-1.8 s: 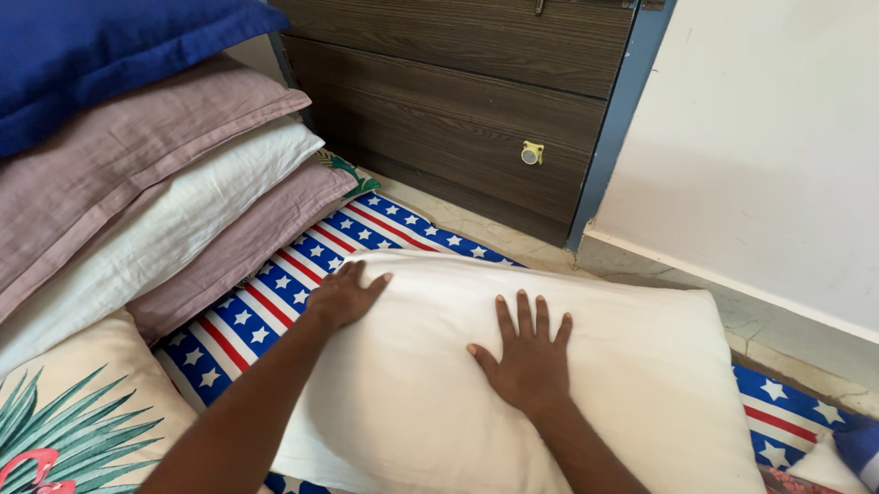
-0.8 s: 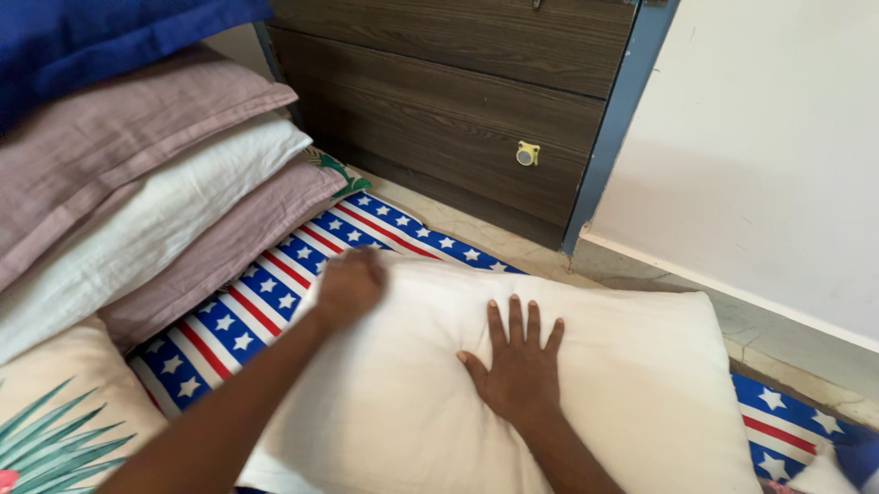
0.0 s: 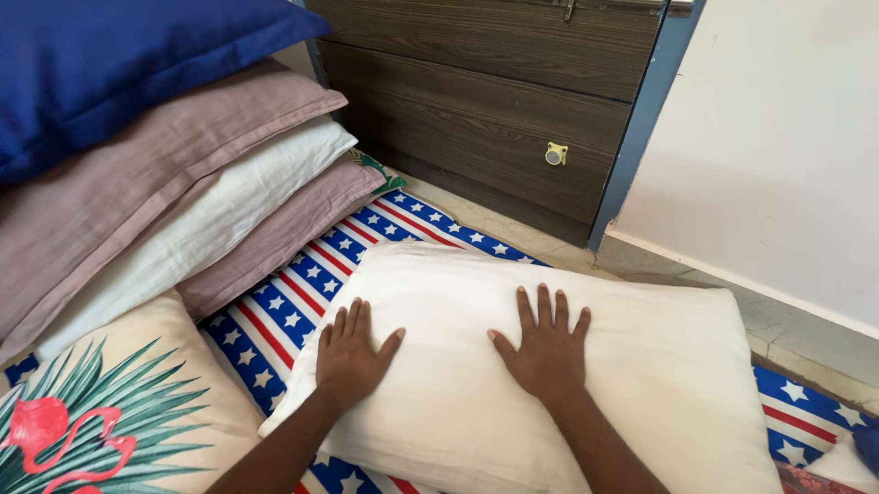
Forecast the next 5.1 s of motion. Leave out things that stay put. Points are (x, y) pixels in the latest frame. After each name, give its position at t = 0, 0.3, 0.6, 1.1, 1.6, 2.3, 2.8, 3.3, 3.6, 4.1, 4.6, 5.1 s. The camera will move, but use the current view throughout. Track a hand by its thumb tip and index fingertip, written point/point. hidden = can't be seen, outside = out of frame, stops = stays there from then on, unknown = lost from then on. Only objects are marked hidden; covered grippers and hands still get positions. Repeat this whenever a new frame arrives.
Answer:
white pillow: (529, 373) (529, 373) (529, 373) (529, 373) (539, 379) (501, 361) (498, 365) (498, 365) (498, 365) (505, 336) (482, 369) (476, 364)
left hand: (400, 334)/(362, 304) (409, 341)/(402, 307) (427, 367)/(411, 325) (327, 338)/(303, 323) (351, 302)/(346, 314) (385, 347)/(379, 316) (298, 359)/(264, 363) (392, 365)/(388, 329) (356, 336)/(315, 313) (330, 312)/(321, 320) (376, 336)/(379, 311) (394, 356)/(385, 318)
right hand: (493, 335)/(523, 291) (481, 335)/(501, 289) (434, 374)/(445, 323) (438, 370)/(453, 321) (458, 344)/(468, 299) (405, 380)/(408, 331) (392, 398)/(414, 342) (404, 387)/(417, 334) (383, 450)/(403, 356) (496, 350)/(452, 302) (398, 390)/(410, 334) (458, 375)/(501, 324)

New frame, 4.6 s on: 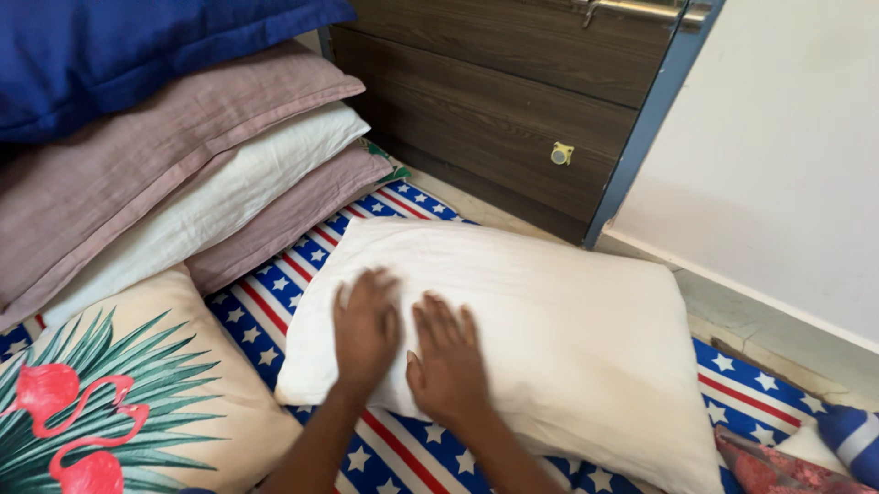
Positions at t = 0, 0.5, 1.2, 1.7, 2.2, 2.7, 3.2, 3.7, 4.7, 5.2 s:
left hand: (387, 305)/(391, 281) (403, 326)/(395, 289) (401, 325)/(394, 288) (400, 326)/(393, 289) (399, 318)/(391, 284) (494, 356)/(482, 305) (491, 357)/(481, 309) (494, 359)/(485, 310) (487, 358)/(480, 309) (485, 361)/(479, 312)
right hand: (408, 357)/(422, 304) (466, 346)/(510, 300) (492, 329)/(536, 285) (450, 367)/(483, 305) (521, 370)/(558, 309) (523, 387)/(549, 322) (584, 460)/(569, 385) (650, 387)/(674, 343) (627, 291)/(656, 270) (577, 271)/(603, 252)

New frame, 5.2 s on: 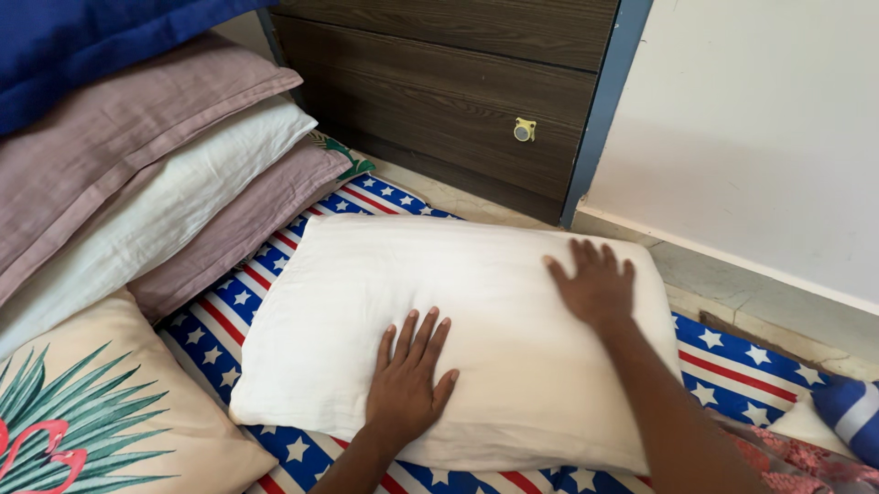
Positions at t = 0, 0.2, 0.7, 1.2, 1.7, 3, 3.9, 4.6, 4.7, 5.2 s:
white pillow: (456, 336) (462, 338) (458, 335) (457, 334) (459, 337) (459, 337) (463, 339) (476, 334) stops
left hand: (455, 370)/(444, 318) (455, 368)/(444, 317) (455, 367)/(445, 316) (456, 368)/(446, 318) (455, 370)/(446, 321) (543, 464)/(592, 419) (404, 488)/outside (296, 382)/(259, 405) (290, 373)/(265, 395) (223, 391)/(229, 400)
right hand: (549, 260)/(576, 237) (610, 258)/(631, 255) (536, 262)/(556, 234) (641, 272)/(647, 279) (536, 275)/(558, 242) (591, 364)/(598, 353) outside/(524, 474) (389, 442)/(384, 429) (388, 442)/(383, 435) (393, 459)/(386, 453)

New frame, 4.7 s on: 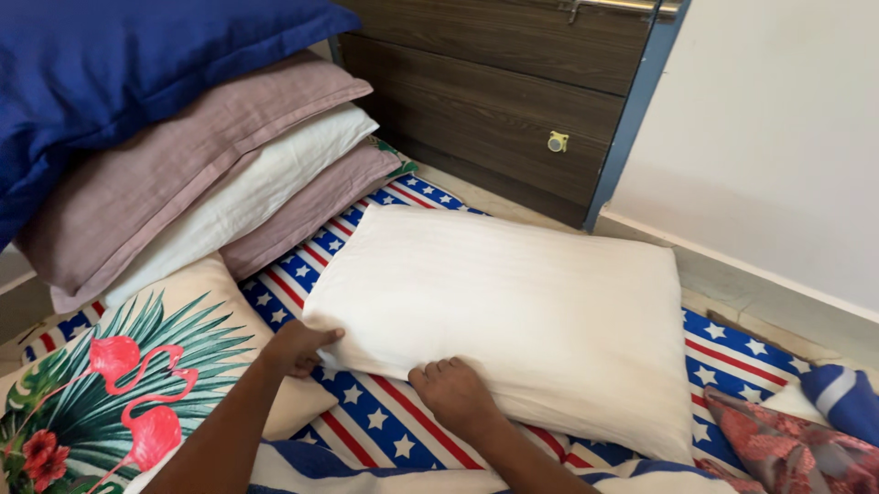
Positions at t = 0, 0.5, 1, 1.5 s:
white pillow: (501, 316) (501, 315) (512, 310) (504, 294)
left hand: (344, 333)/(320, 352) (290, 342)/(293, 352) (348, 290)/(310, 290) (336, 274)/(324, 285)
right hand: (428, 387)/(425, 381) (430, 402)/(424, 398) (438, 372)/(415, 319) (488, 306)/(469, 273)

